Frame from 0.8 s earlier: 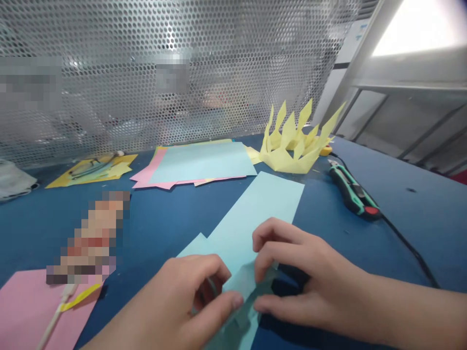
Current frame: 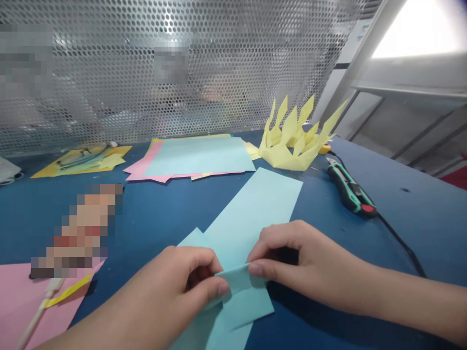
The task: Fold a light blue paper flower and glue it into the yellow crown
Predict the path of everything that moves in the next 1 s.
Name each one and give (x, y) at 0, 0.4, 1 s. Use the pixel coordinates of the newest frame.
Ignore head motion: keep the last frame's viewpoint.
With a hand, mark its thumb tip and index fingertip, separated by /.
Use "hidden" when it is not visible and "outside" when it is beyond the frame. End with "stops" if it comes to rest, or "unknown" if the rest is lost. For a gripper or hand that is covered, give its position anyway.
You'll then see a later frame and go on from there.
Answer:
left hand: (233, 282)/(213, 303) (226, 272)/(208, 302) (232, 267)/(205, 294)

